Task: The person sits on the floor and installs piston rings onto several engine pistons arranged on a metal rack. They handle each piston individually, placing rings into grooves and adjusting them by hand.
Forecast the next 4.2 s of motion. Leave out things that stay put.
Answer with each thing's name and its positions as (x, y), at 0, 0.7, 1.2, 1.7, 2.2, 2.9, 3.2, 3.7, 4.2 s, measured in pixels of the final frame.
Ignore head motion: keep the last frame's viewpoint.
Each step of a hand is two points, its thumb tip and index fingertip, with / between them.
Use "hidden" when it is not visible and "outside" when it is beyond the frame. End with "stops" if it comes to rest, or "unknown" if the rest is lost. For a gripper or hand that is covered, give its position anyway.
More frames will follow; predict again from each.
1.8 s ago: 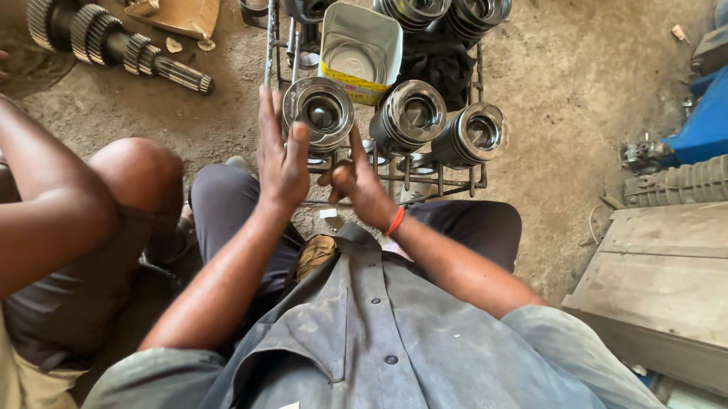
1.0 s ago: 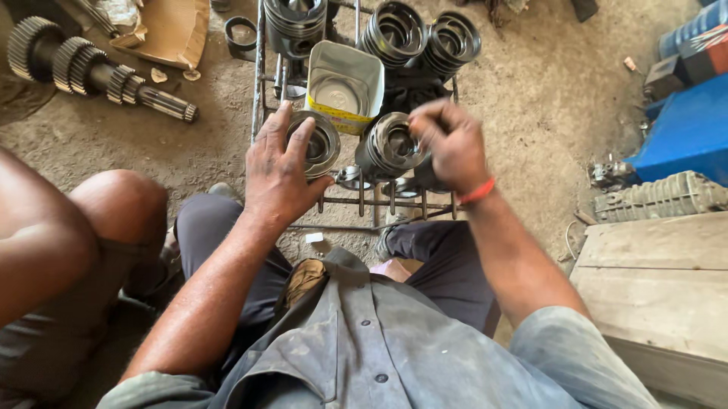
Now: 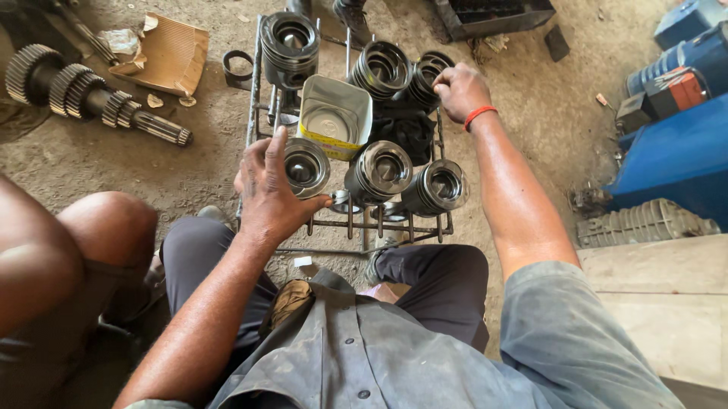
dark metal piston ring: (432, 75) (457, 43) (364, 156) (324, 236) (325, 235) (307, 197) (300, 187) (300, 169) (293, 168)
left hand: (328, 207)/(282, 128) (326, 202)/(279, 132) (319, 214)/(268, 156) (291, 239)/(297, 236) (294, 238)/(301, 231) (273, 222)/(276, 208) (269, 215)/(270, 198) (287, 201)/(274, 172) (285, 202)/(286, 175)
right hand: (434, 85)/(435, 84) (472, 53)/(467, 54) (405, 153)/(398, 158) (354, 208)/(345, 207) (352, 211)/(344, 207) (344, 206)/(340, 197) (336, 199)/(341, 192) (332, 172)/(335, 162) (321, 170)/(321, 160)

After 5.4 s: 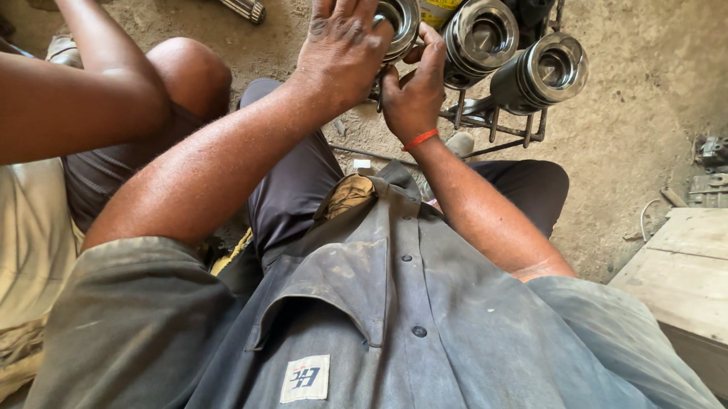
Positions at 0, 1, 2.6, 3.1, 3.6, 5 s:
dark metal piston ring: (383, 27) (356, 23) hidden hidden hidden hidden
dark metal piston ring: hidden hidden hidden hidden outside (370, 14)
left hand: (371, 60)/(374, 34) (344, 56)/(343, 12) unknown
right hand: (392, 68)/(419, 25) (376, 44)/(384, 5) unknown

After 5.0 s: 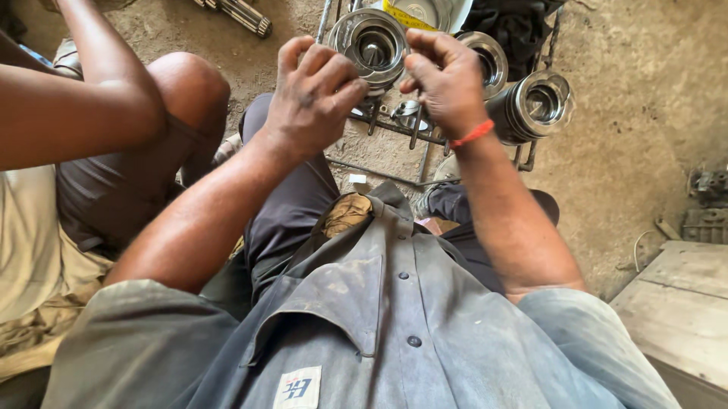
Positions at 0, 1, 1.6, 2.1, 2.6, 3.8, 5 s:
left hand: (350, 93)/(359, 94) (363, 82)/(367, 65) (365, 83)/(366, 67) (361, 71)/(365, 51) (349, 84)/(351, 59) (371, 99)/(372, 11) (369, 103)/(322, 9)
right hand: (412, 53)/(410, 33) (399, 88)/(414, 44) (397, 89)/(410, 40) (390, 83)/(403, 40) (385, 73)/(387, 35) unknown

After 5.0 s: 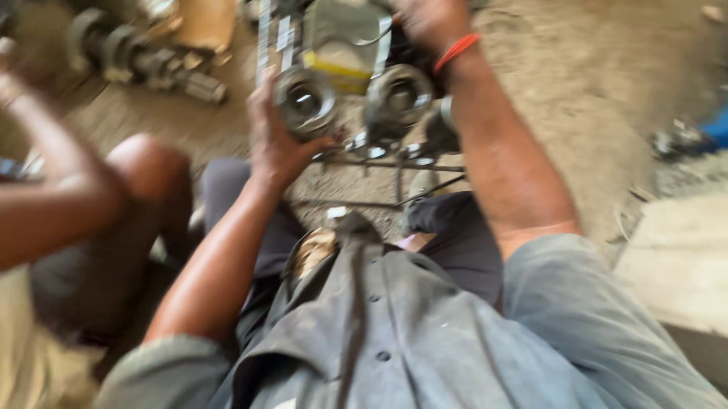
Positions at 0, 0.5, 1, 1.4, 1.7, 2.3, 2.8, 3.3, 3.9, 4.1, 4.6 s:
thin brass-coloured piston ring: (366, 17) (456, 96) (427, 157) (421, 178) (429, 194) (432, 195) (430, 189) (453, 172) stops
left hand: (332, 143)/(267, 68) (320, 147)/(254, 68) (390, 144)/(397, 144) (391, 159)/(396, 159) (407, 173)/(412, 172) (409, 174)/(415, 177) (405, 173)/(411, 175) (416, 178)/(420, 160) stops
right hand: outside (498, 109)/(511, 83) (459, 170)/(467, 146) (437, 152)/(431, 142) (453, 160)/(440, 155) (461, 163)/(447, 156) (463, 168)/(452, 158) (477, 200)/(458, 196) (474, 199)/(457, 196) (479, 200)/(454, 196) (469, 207)/(452, 199)

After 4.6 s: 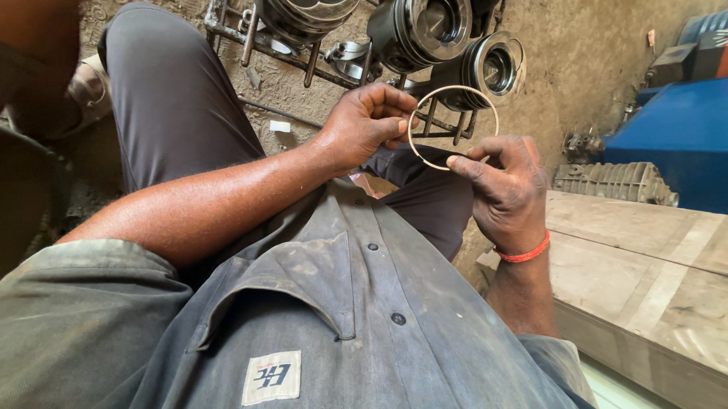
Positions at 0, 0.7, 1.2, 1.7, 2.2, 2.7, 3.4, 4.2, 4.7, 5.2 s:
thin brass-coloured piston ring: (453, 128) (417, 121) (433, 101) outside outside outside stops
thin wire expander spring ring: hidden hidden (441, 106) (450, 84) (431, 101) (427, 101) (420, 147) (483, 69) (464, 57) (463, 57)
left hand: (406, 121)/(413, 105) (402, 119)/(397, 106) (399, 120)/(400, 105) (276, 5)/outside outside (328, 111)/(317, 28) (415, 133)/(421, 134) (460, 67)/(482, 37) (432, 66)/(462, 27) (450, 21)/(452, 27)
right hand: (459, 173)/(451, 162) (421, 146)/(421, 138) (441, 151)/(442, 145) (473, 128)/(477, 119) (455, 139)/(459, 133) (452, 132)/(455, 128) (447, 133)/(445, 129) (514, 64)/(511, 62) (492, 44)/(494, 41) (494, 45)/(487, 43)

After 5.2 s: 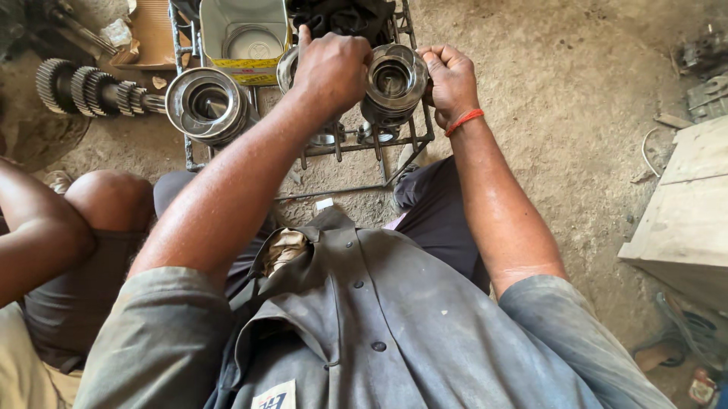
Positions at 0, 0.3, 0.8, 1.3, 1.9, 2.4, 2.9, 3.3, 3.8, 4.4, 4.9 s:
thin wire expander spring ring: (397, 80) (396, 80) (399, 78) (403, 86) (416, 83) (420, 82) (415, 91) stops
left hand: (356, 66)/(365, 67) (355, 63)/(365, 56) (379, 52)/(375, 21) (379, 141)/(350, 83) (395, 137)/(363, 78) (396, 140)/(371, 79) (398, 139)/(371, 86) (403, 149)/(370, 90) (402, 150)/(373, 91) (408, 137)/(371, 81) (410, 128)/(361, 70)
right hand: (427, 51)/(418, 54) (421, 50)/(412, 47) (421, 51)/(411, 48) (426, 53)/(416, 52) (437, 43)/(425, 48) (450, 61)/(443, 60) (411, 134)/(437, 90) (404, 123)/(442, 87) (407, 121)/(446, 88) stops

